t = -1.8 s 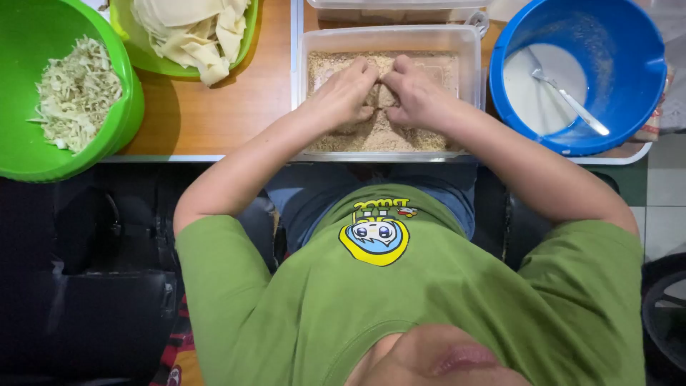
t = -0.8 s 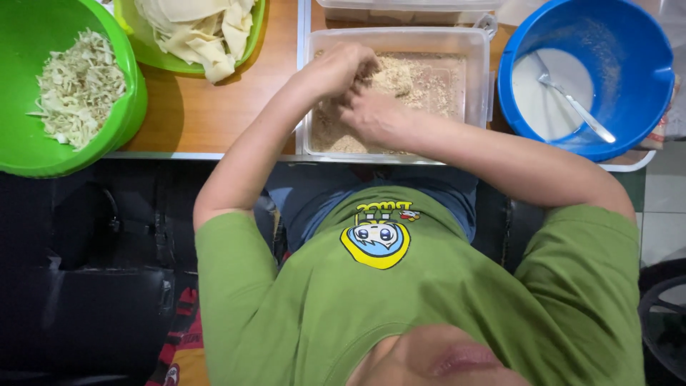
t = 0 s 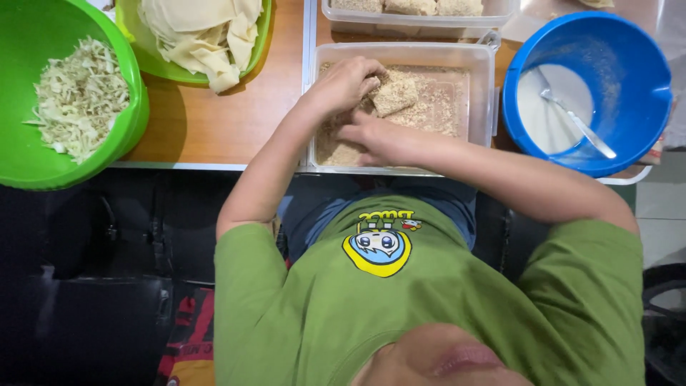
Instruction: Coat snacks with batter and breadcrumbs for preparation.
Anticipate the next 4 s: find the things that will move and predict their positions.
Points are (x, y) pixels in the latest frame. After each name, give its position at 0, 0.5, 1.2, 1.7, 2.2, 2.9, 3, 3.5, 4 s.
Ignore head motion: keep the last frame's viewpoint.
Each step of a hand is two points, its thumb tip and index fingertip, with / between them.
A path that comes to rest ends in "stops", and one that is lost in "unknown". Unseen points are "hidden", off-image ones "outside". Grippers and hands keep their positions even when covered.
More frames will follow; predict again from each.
left hand: (376, 85)/(381, 72) (387, 95)/(390, 80) (384, 108)/(387, 87) (377, 105)/(392, 68) (389, 96)/(390, 78) (392, 86)/(392, 80) (389, 99)/(392, 78) (389, 118)/(400, 71) (373, 96)/(388, 77)
right hand: (361, 162)/(331, 138) (389, 171)/(381, 165) (405, 113)/(398, 86) (388, 148)/(384, 101) (413, 138)/(408, 128) (380, 165)/(373, 162) (403, 162)/(400, 159) (433, 122)/(421, 111) (383, 160)/(362, 132)

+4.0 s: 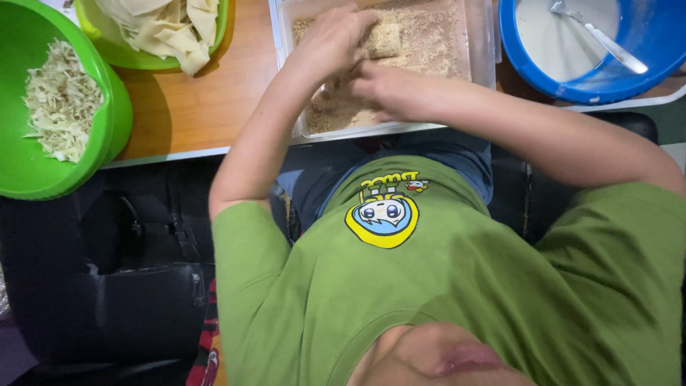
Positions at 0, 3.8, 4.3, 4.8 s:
breadcrumb-coated roll: (383, 39) (392, 55) (388, 55) (385, 55)
right hand: (379, 120)/(351, 91) (430, 90)/(411, 80) unknown

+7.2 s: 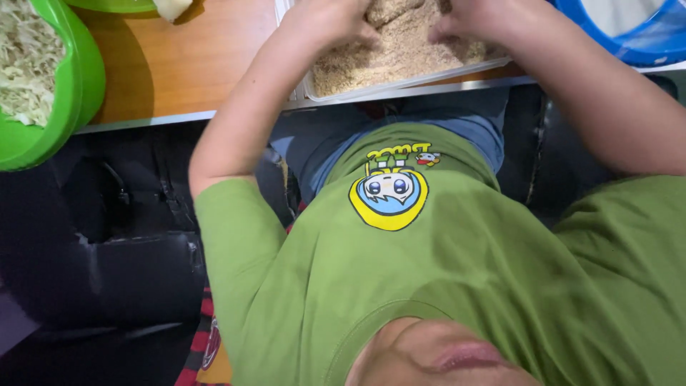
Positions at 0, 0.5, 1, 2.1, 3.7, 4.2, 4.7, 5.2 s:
breadcrumb-coated roll: (394, 7) hidden hidden outside hidden hidden hidden hidden

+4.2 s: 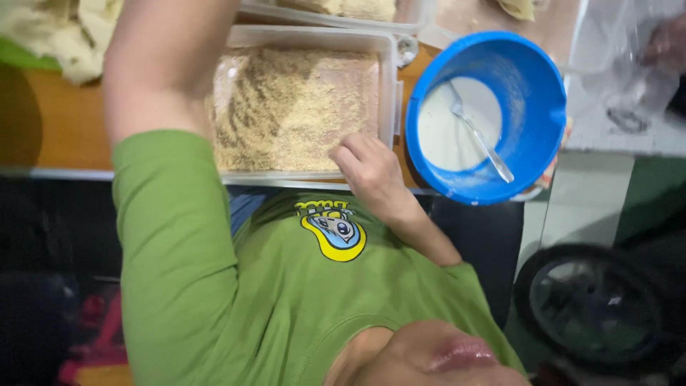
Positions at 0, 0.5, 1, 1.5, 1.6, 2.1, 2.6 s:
right hand: (341, 158)/(337, 151) (328, 159)/(337, 158) (329, 164)/(338, 162) (334, 166)/(341, 165) (331, 166)/(334, 160) stops

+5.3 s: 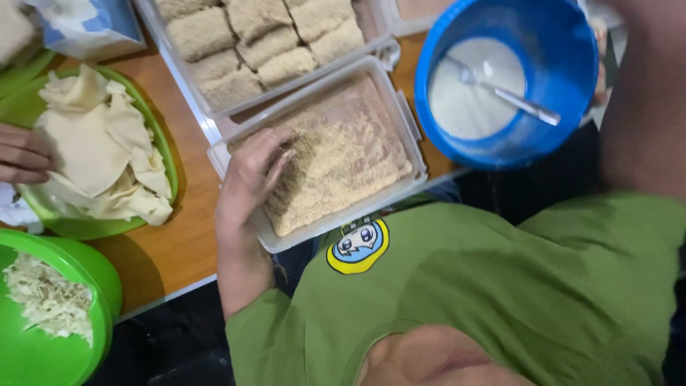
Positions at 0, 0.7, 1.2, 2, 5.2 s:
metal fork: (508, 96) (494, 95) (506, 99) (506, 124) hidden

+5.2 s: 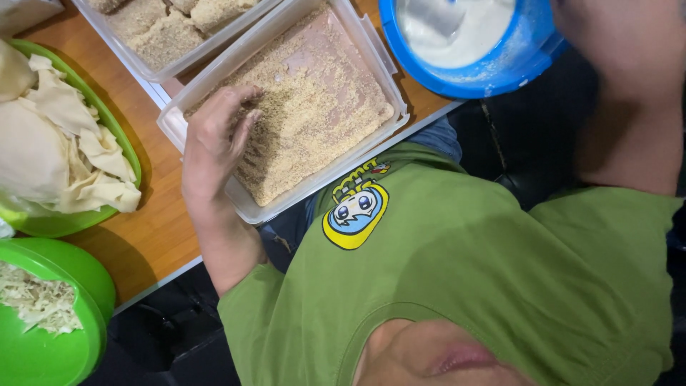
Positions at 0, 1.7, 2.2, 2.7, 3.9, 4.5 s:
pale wrapped spring roll: hidden (451, 7) (450, 14) (448, 20) (422, 35) (437, 37)
metal fork: hidden outside (492, 5) (496, 17) (484, 28) (537, 1)

